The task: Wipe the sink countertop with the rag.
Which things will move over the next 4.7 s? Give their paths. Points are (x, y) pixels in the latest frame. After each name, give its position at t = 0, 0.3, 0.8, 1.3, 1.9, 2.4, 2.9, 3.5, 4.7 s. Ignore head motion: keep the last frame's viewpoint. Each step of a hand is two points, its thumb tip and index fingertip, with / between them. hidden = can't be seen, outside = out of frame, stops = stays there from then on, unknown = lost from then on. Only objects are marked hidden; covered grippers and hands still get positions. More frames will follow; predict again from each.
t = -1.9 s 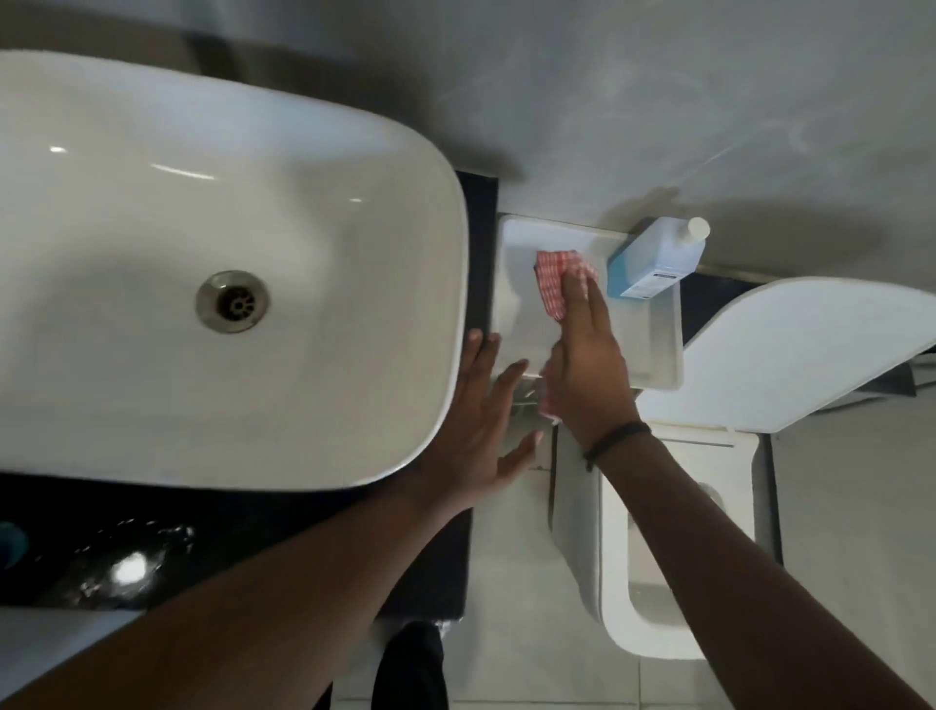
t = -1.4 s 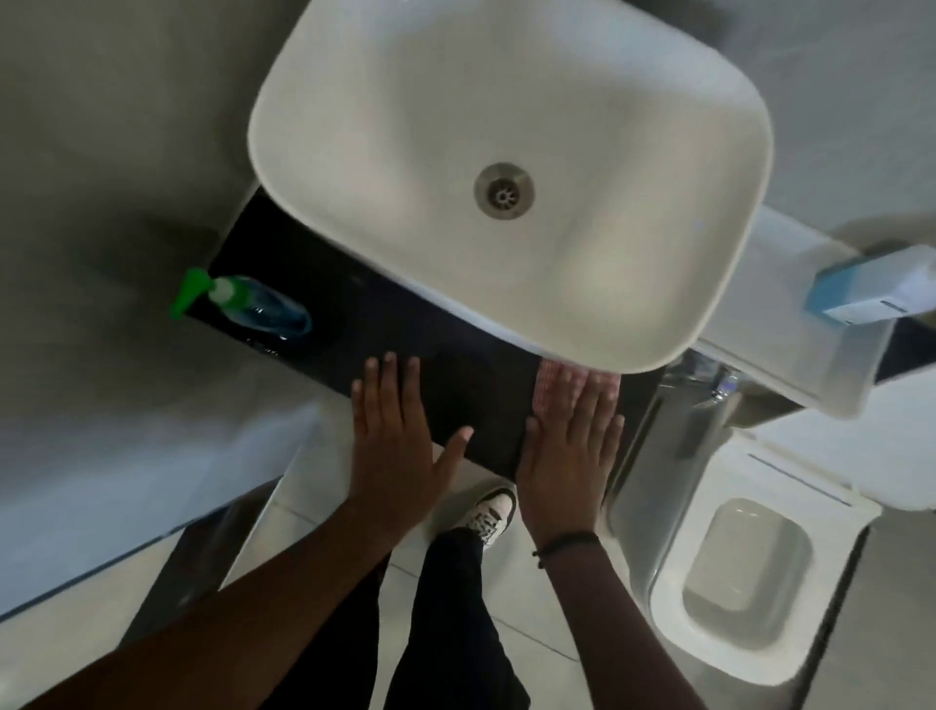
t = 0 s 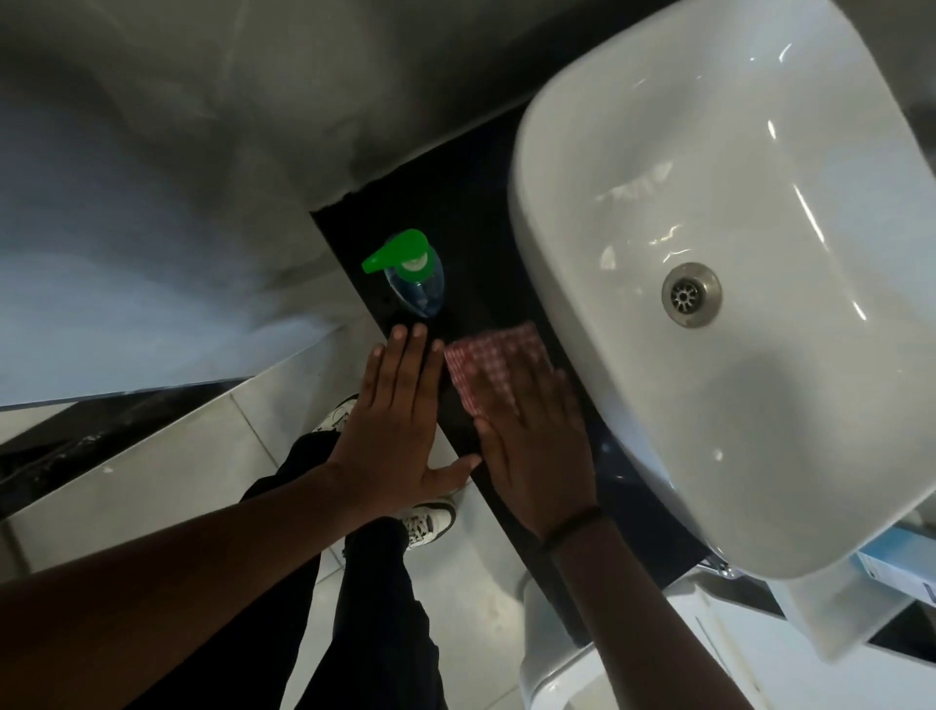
red and white checkered rag: (500, 370) (512, 359) (529, 373) (536, 379) (528, 374) (514, 341) (519, 390) (505, 336) (494, 370)
left hand: (475, 443)/(429, 339) (480, 442)/(435, 340) (502, 464)/(462, 354) (493, 471)/(467, 354) (491, 471)/(449, 353) (418, 344)/(358, 216) (423, 346)/(401, 213) (420, 344)/(397, 210) (424, 349)/(370, 212)
right hand: (488, 414)/(485, 359) (498, 404)/(493, 350) (507, 415)/(509, 359) (516, 416)/(519, 359) (503, 413)/(513, 356) (474, 380)/(500, 325) (478, 431)/(500, 377) (463, 368)/(503, 321) (453, 405)/(483, 353)

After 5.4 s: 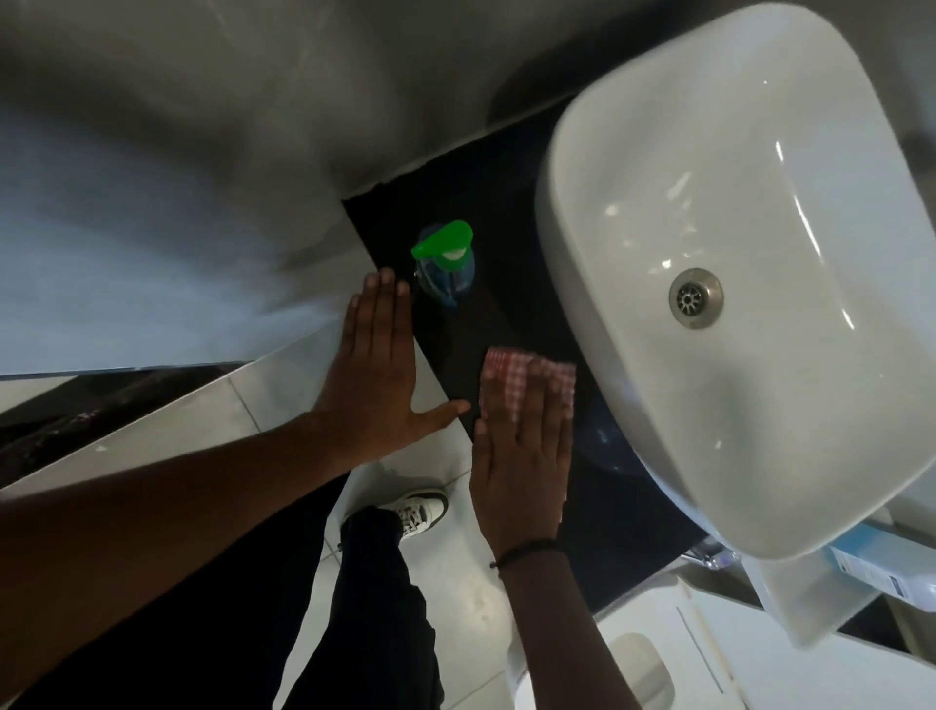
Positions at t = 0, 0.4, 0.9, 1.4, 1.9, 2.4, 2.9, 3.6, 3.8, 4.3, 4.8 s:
red and white checkered rag: (526, 392) (539, 397) (588, 463) (640, 533) (631, 534) (683, 540) (791, 499) (874, 440) (833, 471) (806, 487) (826, 474)
left hand: (465, 399)/(396, 290) (481, 454)/(481, 370) (494, 444)/(501, 351) (511, 451)/(543, 374) (510, 476)/(555, 414) (570, 576)/(617, 517) (603, 608)/(663, 587) (593, 600)/(648, 577) (606, 607)/(667, 588) (604, 606)/(653, 577) (604, 606)/(661, 584)
right hand: (490, 422)/(516, 374) (504, 431)/(524, 382) (556, 492)/(569, 440) (596, 516)/(646, 501) (583, 529)/(624, 503) (639, 540)/(675, 511) (745, 499)/(801, 483) (843, 429)/(885, 421) (792, 455)/(847, 451) (767, 481)/(814, 464) (795, 466)/(843, 449)

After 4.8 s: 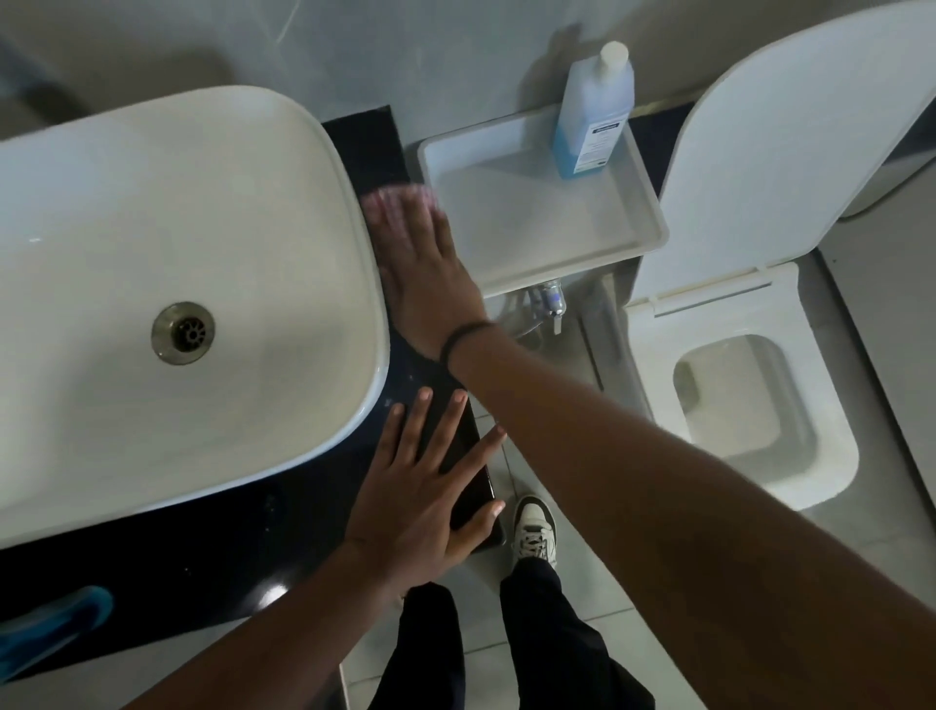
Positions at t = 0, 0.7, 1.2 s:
red and white checkered rag: (404, 223) (414, 441) (435, 399)
left hand: (493, 499)/(494, 423) (331, 548)/(281, 494) (411, 545)/(381, 471)
right hand: (382, 258)/(381, 199) (385, 484)/(383, 423) (411, 444)/(416, 386)

